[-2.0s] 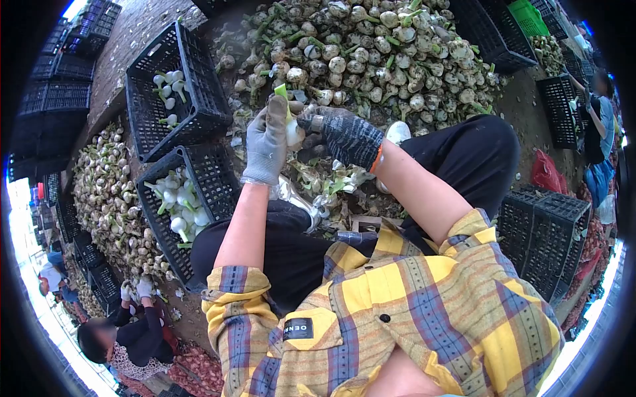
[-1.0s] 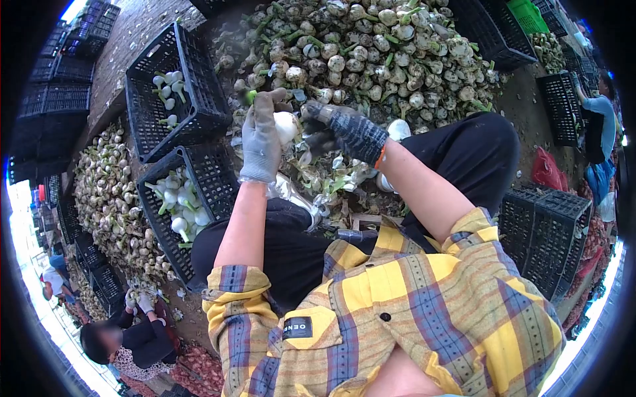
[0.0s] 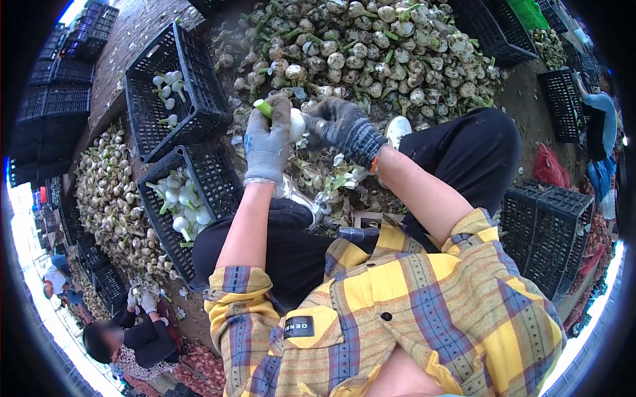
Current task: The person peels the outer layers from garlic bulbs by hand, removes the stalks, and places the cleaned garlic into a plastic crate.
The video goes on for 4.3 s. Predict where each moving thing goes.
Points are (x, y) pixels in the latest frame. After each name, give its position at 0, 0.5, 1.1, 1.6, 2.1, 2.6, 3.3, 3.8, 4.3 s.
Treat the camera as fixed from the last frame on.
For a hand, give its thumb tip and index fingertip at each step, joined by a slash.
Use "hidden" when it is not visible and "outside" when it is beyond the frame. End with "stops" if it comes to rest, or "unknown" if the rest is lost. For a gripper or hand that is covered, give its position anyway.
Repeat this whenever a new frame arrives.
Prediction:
garlic bulb with short green stalk: (292, 123) (289, 123) (287, 118) (284, 119) (274, 118) (273, 128) hidden hidden hidden
left hand: (283, 102)/(283, 97) (277, 96)/(278, 92) (278, 100)/(274, 91) (267, 99)/(265, 98) (254, 97)/(257, 92) (252, 102)/(264, 95) (188, 124)/(211, 112) (225, 108)/(244, 98) (270, 98)/(280, 98)
right hand: (310, 119)/(310, 120) (307, 118)/(304, 118) (300, 115)/(301, 123) (311, 116)/(307, 119) (309, 116)/(308, 116) (288, 144)/(273, 119) (323, 123)/(328, 112) (315, 94)/(315, 89) (289, 95)/(292, 107)

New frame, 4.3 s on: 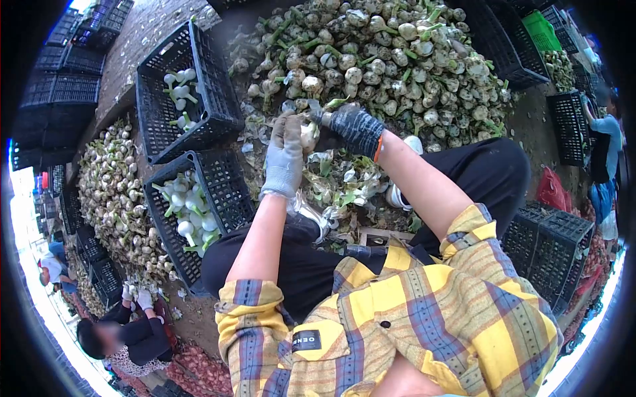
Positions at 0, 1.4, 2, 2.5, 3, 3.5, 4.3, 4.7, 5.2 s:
garlic bulb with long green stalk: (307, 134) (297, 140) (310, 134) (302, 135) (304, 135) (277, 133) (303, 156) (303, 141) (303, 149)
left hand: (292, 116)/(301, 115) (275, 116)/(294, 119) (296, 121)/(301, 122) (307, 128)/(305, 124) (299, 126)/(299, 123) (261, 121)/(272, 119) (293, 130)/(309, 135) (287, 124)/(295, 122) (291, 126)/(303, 129)
right hand: (311, 114)/(312, 126) (314, 141)/(316, 135) (325, 127)/(320, 122) (326, 126)/(316, 122) (328, 122)/(317, 121) (363, 107)/(348, 101) (313, 146)/(312, 151) (323, 137)/(320, 130) (310, 138)/(306, 145)

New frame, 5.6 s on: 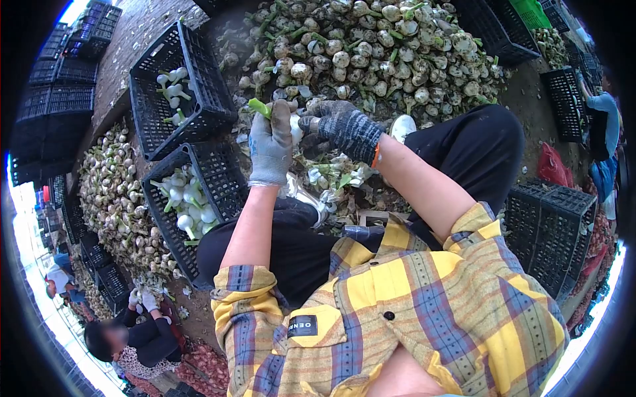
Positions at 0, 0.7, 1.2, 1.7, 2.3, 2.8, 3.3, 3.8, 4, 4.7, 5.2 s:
garlic bulb with long green stalk: (291, 129) (280, 124) (274, 122) (281, 127) (269, 126) (237, 128) hidden hidden hidden hidden hidden
garlic bulb with thin green stalk: hidden hidden hidden hidden hidden (310, 105) (312, 98) (299, 102) (280, 99) (279, 106) (277, 113)
left hand: (283, 104)/(291, 110) (255, 100)/(276, 102) (258, 105)/(269, 100) (259, 102)/(276, 102) (241, 110)/(262, 105) (208, 125)/(230, 117) (216, 111)/(239, 100) (247, 108)/(256, 104) (277, 109)/(268, 107) (259, 93)/(274, 91) (264, 99)/(276, 99)
right hand: (302, 125)/(301, 124) (307, 114)/(293, 113) (322, 102)/(316, 104) (292, 121)/(286, 120) (303, 132)/(301, 116) (317, 179)/(318, 171) (322, 114)/(319, 97) (305, 118)/(301, 99) (288, 121)/(286, 93) (287, 100)/(288, 110) (290, 111)/(290, 113)

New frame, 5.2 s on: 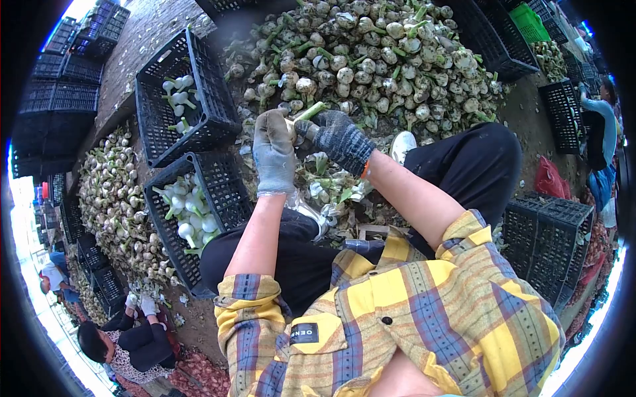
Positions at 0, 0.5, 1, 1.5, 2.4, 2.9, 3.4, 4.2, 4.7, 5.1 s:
garlic bulb with thin green stalk: (287, 129) (284, 133) (300, 124) (302, 126) (298, 123) (284, 125) (278, 137) (298, 144) (285, 135) (283, 139)
left hand: (274, 115)/(285, 114) (258, 112)/(289, 115) (290, 112)/(291, 113) (293, 113)/(295, 116) (291, 117)/(296, 110) (263, 110)/(282, 109) (251, 114)/(281, 118) (286, 117)/(303, 119) (274, 120)/(284, 115) (268, 122)/(283, 120)
right hand: (298, 126)/(297, 129) (302, 133)/(301, 130) (314, 120)/(312, 116) (316, 116)/(309, 115) (312, 120)/(311, 124) (322, 117)/(321, 122) (319, 153)/(324, 146) (311, 138)/(307, 140) (325, 127)/(322, 124) (305, 121)/(299, 123)

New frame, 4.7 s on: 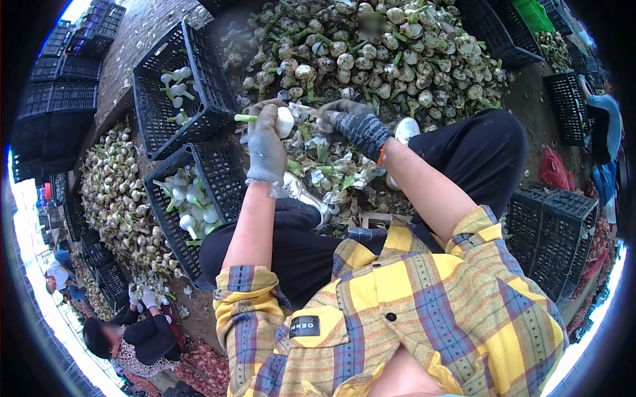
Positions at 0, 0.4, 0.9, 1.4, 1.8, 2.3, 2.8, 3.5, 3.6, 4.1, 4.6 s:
garlic bulb with thin green stalk: (282, 121) (280, 125) (274, 134) (173, 89) hidden hidden hidden hidden hidden hidden hidden
garlic bulb with green stalk: hidden hidden hidden hidden (343, 59) (310, 82) (299, 118) (295, 118) stops
left hand: (270, 107)/(280, 101) (265, 109)/(280, 106) (254, 115)/(275, 114) (203, 107)/(226, 99) (255, 96)/(276, 90) (273, 96)/(286, 98) (288, 95)/(270, 84) (280, 99)/(275, 84) (284, 99)/(280, 84) (280, 93)/(285, 86) (267, 94)/(291, 87)
right hand: (324, 113)/(321, 110) (302, 107)/(297, 109) (302, 129)/(293, 132) (331, 115)/(336, 114) (337, 64)/(351, 45) (300, 91)/(315, 74) (302, 102)/(305, 110) (301, 105)/(300, 117) (303, 107)/(302, 117) (310, 111)/(305, 118) (306, 111)/(300, 113)

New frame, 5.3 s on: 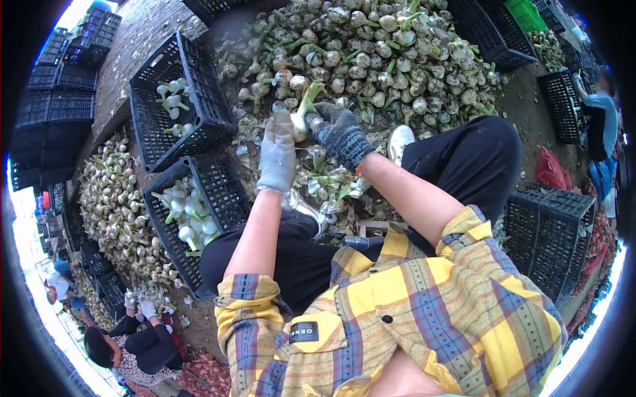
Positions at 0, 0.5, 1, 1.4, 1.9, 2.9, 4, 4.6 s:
garlic bulb with green stalk: (298, 125) (289, 126) (293, 124) (279, 127) (289, 139) (299, 135) (283, 131) (234, 127)
left hand: (281, 112)/(292, 118) (288, 116)/(292, 116) (279, 115)/(287, 114) (264, 113)/(276, 109) (267, 115)/(293, 122) (288, 112)/(294, 110) (265, 117)/(271, 108) (208, 127)/(228, 115)
right hand: (310, 117)/(309, 114) (311, 117)/(309, 117) (318, 111)/(308, 112) (332, 104)/(318, 107) (296, 122)/(294, 137) (314, 126)/(315, 125) (324, 104)/(316, 104) (326, 162)/(328, 152)

